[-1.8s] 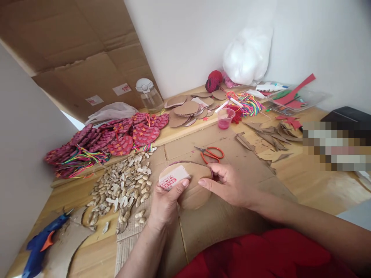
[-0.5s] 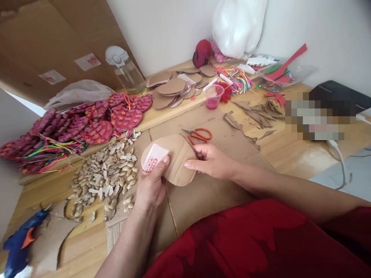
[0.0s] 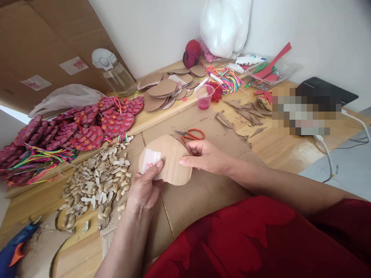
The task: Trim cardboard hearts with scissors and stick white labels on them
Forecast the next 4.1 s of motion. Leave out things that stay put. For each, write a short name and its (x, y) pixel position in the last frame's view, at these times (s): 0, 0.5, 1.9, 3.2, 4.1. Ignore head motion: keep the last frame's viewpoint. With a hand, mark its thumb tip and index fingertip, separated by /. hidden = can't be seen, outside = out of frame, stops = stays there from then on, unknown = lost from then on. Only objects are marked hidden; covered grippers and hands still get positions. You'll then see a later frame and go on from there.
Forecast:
cardboard heart with white label: (166, 160) (160, 155) (166, 153) (166, 158) (149, 159)
left hand: (164, 160)/(159, 153) (159, 159)/(152, 151) (170, 165)/(166, 156) (165, 164)/(151, 149) (149, 161)/(134, 148)
right hand: (178, 165)/(185, 160) (176, 172)/(179, 163) (179, 155)/(175, 151) (178, 162)/(179, 161) (198, 142)/(199, 144)

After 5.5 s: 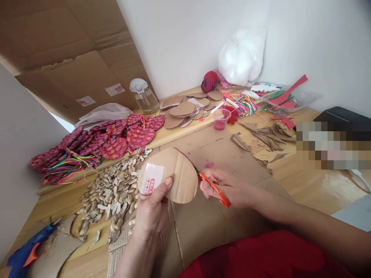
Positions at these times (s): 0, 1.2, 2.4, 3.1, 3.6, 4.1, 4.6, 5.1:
cardboard heart with white label: (169, 175) (170, 174) (171, 174) (174, 178) (172, 177) (176, 180) stops
left hand: (171, 176)/(158, 163) (171, 176)/(157, 163) (173, 175)/(158, 163) (177, 178)/(163, 162) (175, 178)/(161, 162) (180, 181)/(170, 165) stops

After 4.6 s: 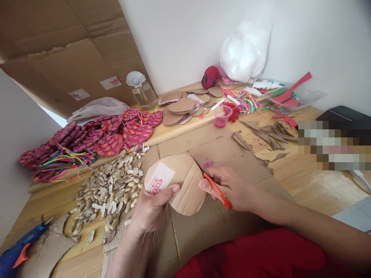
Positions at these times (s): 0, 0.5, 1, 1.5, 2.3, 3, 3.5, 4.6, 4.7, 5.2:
cardboard heart with white label: (176, 184) (175, 182) (177, 184) (179, 186) (174, 181) (141, 165) (161, 174) (177, 185) (177, 186) (183, 189)
orange-handled scissors: (213, 187) (212, 185) (215, 185) (217, 185) (206, 163) (202, 178) (202, 178) hidden hidden hidden
left hand: (179, 183)/(168, 163) (179, 183)/(169, 164) (182, 186)/(171, 165) (184, 188)/(174, 165) (178, 187)/(165, 164) (148, 170)/(127, 157) (166, 180)/(157, 163) (180, 182)/(172, 163) (180, 182)/(172, 162) (186, 186)/(183, 173)
right hand: (197, 188)/(215, 192) (197, 187)/(215, 190) (199, 187)/(216, 191) (200, 185)/(216, 191) (206, 165)/(208, 163) (185, 160)/(186, 158) (235, 136)/(235, 139) (180, 169)/(183, 170) (179, 169)/(183, 170) (182, 167)/(186, 169)

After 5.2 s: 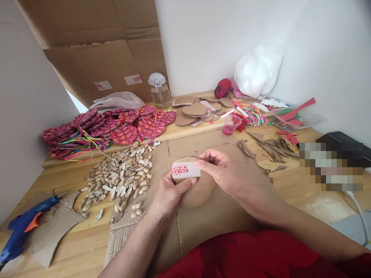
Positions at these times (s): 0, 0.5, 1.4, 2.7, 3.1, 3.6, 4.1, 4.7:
cardboard heart with white label: (194, 181) (185, 176) (184, 178) (190, 183) (190, 183) (193, 185) (193, 186) (196, 190)
orange-handled scissors: hidden (215, 171) (215, 169) (223, 181) (221, 180) (225, 184) (225, 183) (229, 185)
left hand: (197, 179)/(193, 168) (185, 172)/(182, 160) (184, 171)/(179, 159) (190, 177)/(184, 160) (191, 176)/(184, 162) (192, 180)/(189, 167) (193, 180)/(191, 170) (196, 187)/(195, 177)
right hand: (196, 161)/(199, 164) (211, 160)/(215, 170) (210, 175)/(213, 173) (214, 185)/(228, 185) (213, 181)/(226, 185) (213, 185)/(227, 185) (215, 180)/(222, 185) (217, 186)/(232, 188)

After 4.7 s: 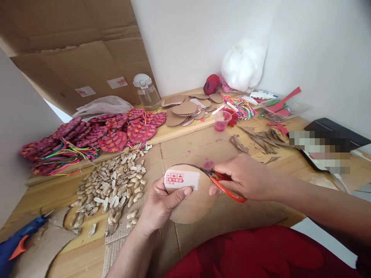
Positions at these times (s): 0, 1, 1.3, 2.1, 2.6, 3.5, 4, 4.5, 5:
cardboard heart with white label: (190, 192) (194, 196) (195, 197) (195, 197) (195, 197) (169, 185) (160, 173) (173, 175) (176, 177)
orange-handled scissors: (223, 184) (228, 188) (228, 188) (228, 186) (227, 185) (226, 170) (206, 196) stops
left hand: (189, 190)/(188, 179) (196, 196)/(196, 182) (198, 197)/(197, 179) (197, 198)/(196, 184) (197, 198)/(197, 184) (168, 182)/(163, 169) (159, 166)/(153, 157) (171, 171)/(169, 160) (167, 165)/(176, 165)
right hand: (210, 186)/(226, 186) (214, 192)/(230, 190) (214, 193)/(233, 187) (217, 187)/(234, 187) (217, 186)/(233, 186) (216, 177)/(228, 179) (201, 178)/(201, 174) (230, 148)/(230, 148) (190, 168)/(197, 169)

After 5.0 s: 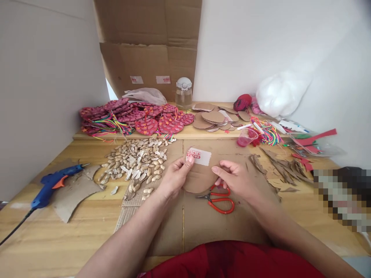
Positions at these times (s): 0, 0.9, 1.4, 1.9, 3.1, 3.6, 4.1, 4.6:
cardboard heart with white label: (199, 171) (197, 167) (203, 168) (205, 164) (206, 165) (206, 166) (203, 167) (202, 166)
left hand: (195, 158)/(199, 161) (197, 162)/(196, 156) (201, 166)/(196, 153) (200, 165)/(196, 153) (201, 168)/(197, 152) (198, 164)/(195, 155) (197, 162)/(188, 158) (195, 161)/(186, 158)
right hand: (211, 168)/(215, 172) (222, 176)/(209, 169) (215, 169)/(215, 173) (218, 168)/(214, 167) (218, 168)/(218, 170) (217, 169)/(218, 170) (218, 168)/(215, 171) (214, 182)/(213, 171)

